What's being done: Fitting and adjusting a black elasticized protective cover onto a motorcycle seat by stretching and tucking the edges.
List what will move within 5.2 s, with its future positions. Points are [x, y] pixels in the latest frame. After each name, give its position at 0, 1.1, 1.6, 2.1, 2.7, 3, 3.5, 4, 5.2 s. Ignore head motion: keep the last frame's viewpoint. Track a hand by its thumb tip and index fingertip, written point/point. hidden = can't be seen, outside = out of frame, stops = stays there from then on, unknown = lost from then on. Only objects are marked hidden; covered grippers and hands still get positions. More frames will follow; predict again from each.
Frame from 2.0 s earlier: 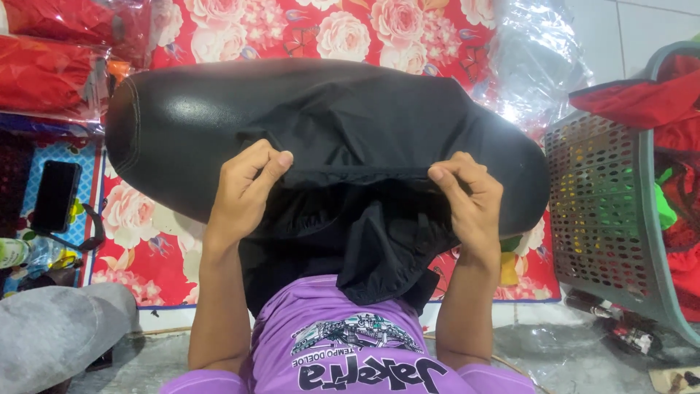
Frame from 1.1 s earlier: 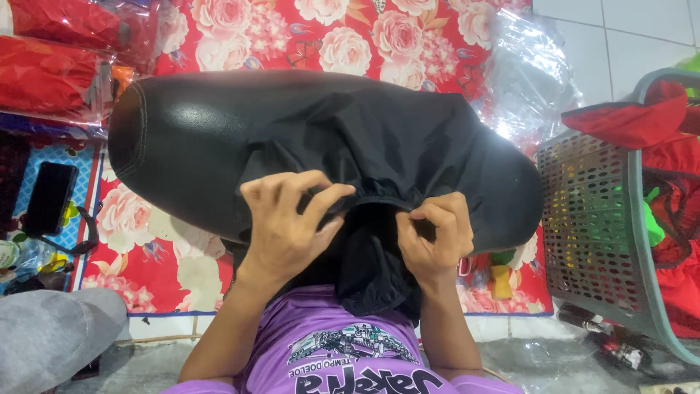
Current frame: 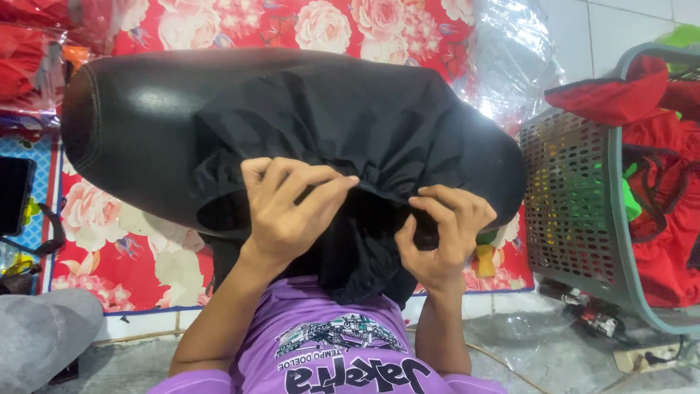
black elasticized seat cover: [339, 181] [342, 189] [331, 192] [324, 200] [322, 206] [325, 199] [328, 195] [337, 187] [341, 187]
left hand: [352, 166]/[351, 181] [264, 142]/[276, 162] [341, 151]/[342, 143] [326, 164]/[329, 183] [330, 185]/[329, 184] [309, 190]/[328, 200] [338, 178]/[338, 195] [295, 176]/[308, 186] [297, 170]/[301, 179]
right hand: [410, 206]/[408, 195] [417, 159]/[415, 165] [396, 158]/[397, 155] [383, 169]/[376, 164] [378, 178]/[373, 170] [394, 174]/[387, 182] [396, 176]/[392, 192] [468, 176]/[465, 184] [465, 184]/[461, 188]

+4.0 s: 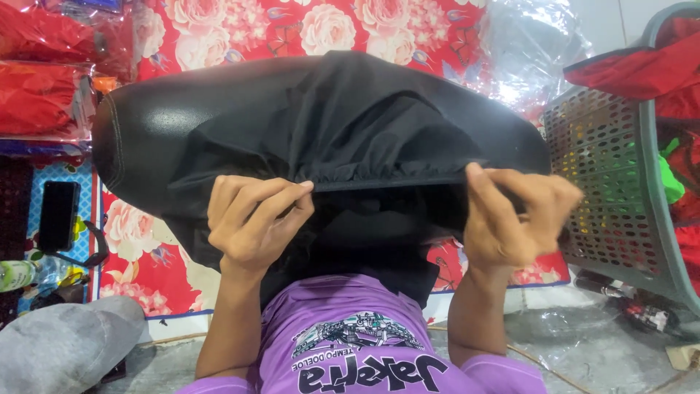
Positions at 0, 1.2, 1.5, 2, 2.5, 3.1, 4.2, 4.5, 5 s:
left hand: [293, 175]/[304, 184] [296, 169]/[299, 178] [325, 176]/[323, 181] [293, 171]/[298, 189] [326, 187]/[324, 189] [340, 198]/[328, 189] [282, 148]/[284, 168] [279, 143]/[282, 166] [319, 172]/[317, 177]
right hand: [470, 162]/[466, 172] [472, 171]/[468, 176] [403, 187]/[402, 168] [417, 177]/[410, 193] [397, 192]/[392, 192] [421, 185]/[423, 200] [494, 168]/[487, 182] [502, 164]/[495, 176] [424, 179]/[421, 177]

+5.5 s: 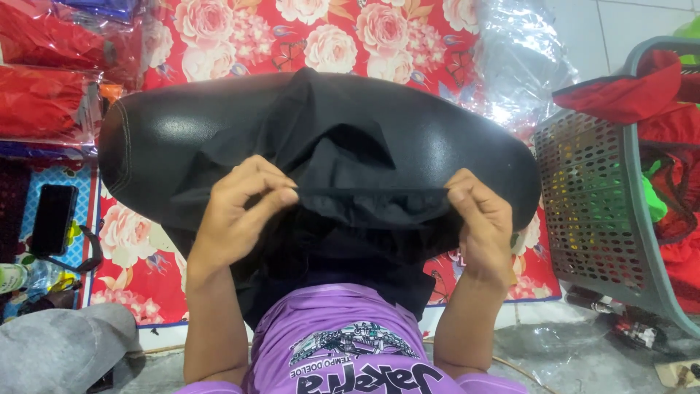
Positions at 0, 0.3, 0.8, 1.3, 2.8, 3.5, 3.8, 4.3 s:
black elasticized seat cover: [323, 197] [321, 200] [337, 194] [352, 194] [368, 196] [364, 198] [363, 200] [348, 196]
left hand: [296, 188]/[300, 199] [311, 194]/[316, 201] [321, 209]/[328, 184] [315, 148]/[351, 154] [424, 175]/[420, 184] [324, 168]/[324, 182] [354, 181]/[353, 188] [345, 169]/[344, 181]
right hand: [453, 188]/[444, 211] [404, 217]/[406, 216] [470, 183]/[450, 214] [466, 184]/[445, 220] [443, 184]/[442, 208] [477, 179]/[477, 194] [466, 182]/[467, 186] [453, 189]/[438, 209]

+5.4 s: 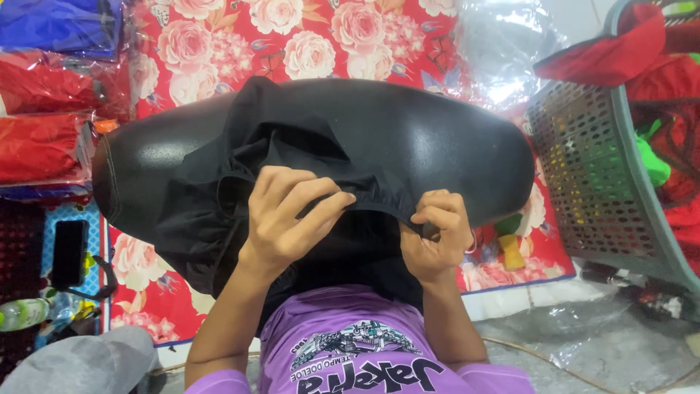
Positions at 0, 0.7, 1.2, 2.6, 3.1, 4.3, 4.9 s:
black elasticized seat cover: [301, 202] [288, 202] [277, 201] [288, 208] [289, 205] [296, 214] [292, 211]
left hand: [341, 184]/[347, 194] [240, 167]/[253, 183] [300, 180]/[292, 166] [283, 200]/[284, 203] [287, 198]/[293, 209] [264, 206]/[274, 222] [263, 198]/[274, 211]
right hand: [419, 190]/[412, 217] [431, 179]/[428, 192] [425, 181]/[427, 176] [394, 189]/[384, 193] [373, 196]/[361, 192] [407, 194]/[391, 218] [379, 193]/[377, 188]

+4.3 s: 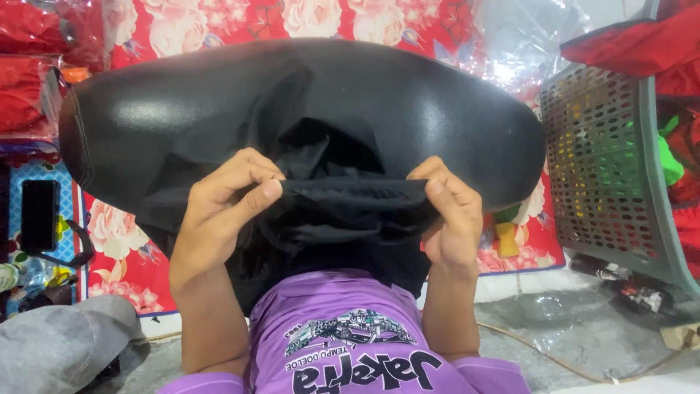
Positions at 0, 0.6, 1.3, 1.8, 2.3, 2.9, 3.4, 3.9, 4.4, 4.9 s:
black elasticized seat cover: [312, 188] [309, 185] [325, 181] [332, 180] [382, 188] [355, 190] [348, 194] [347, 191] [360, 185] [347, 184]
left hand: [277, 177]/[287, 196] [277, 169]/[290, 184] [288, 159]/[314, 146] [344, 165]/[352, 168] [321, 208]/[313, 202] [257, 174]/[245, 168] [312, 206]/[309, 201] [298, 179]/[300, 192] [294, 187]/[293, 165] [332, 173]/[340, 174]
right hand: [432, 176]/[412, 200] [403, 172]/[403, 167] [412, 185]/[416, 190] [408, 190]/[414, 197] [489, 186]/[498, 201] [460, 161]/[465, 163] [406, 197]/[409, 185] [444, 186]/[433, 192] [428, 183]/[441, 193] [424, 191]/[431, 193]

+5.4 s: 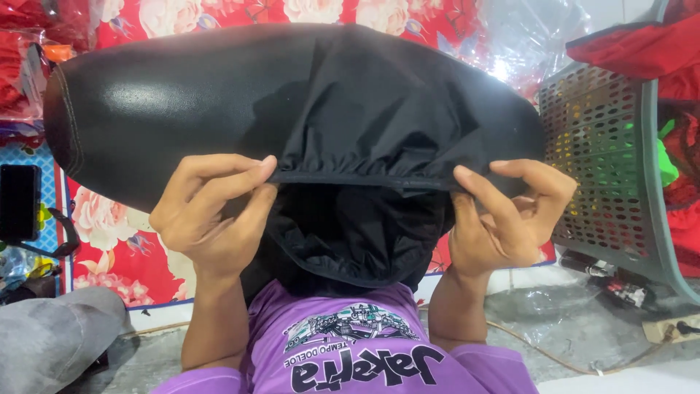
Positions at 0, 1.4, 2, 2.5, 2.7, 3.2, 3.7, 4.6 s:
black elasticized seat cover: [366, 173] [342, 179] [354, 177] [349, 186] [349, 188] [349, 186] [339, 195] [328, 185]
left hand: [272, 172]/[267, 166] [304, 123]/[299, 116] [298, 139]/[297, 129] [311, 143]/[307, 133] [320, 153]/[317, 140] [296, 134]/[301, 138] [310, 169]/[318, 158] [358, 162]/[362, 158]
right hand: [442, 180]/[461, 173] [407, 172]/[407, 151] [463, 200]/[468, 190] [402, 187]/[418, 161] [384, 182]/[397, 161] [447, 158]/[440, 162] [418, 205]/[426, 187] [406, 182]/[413, 186]

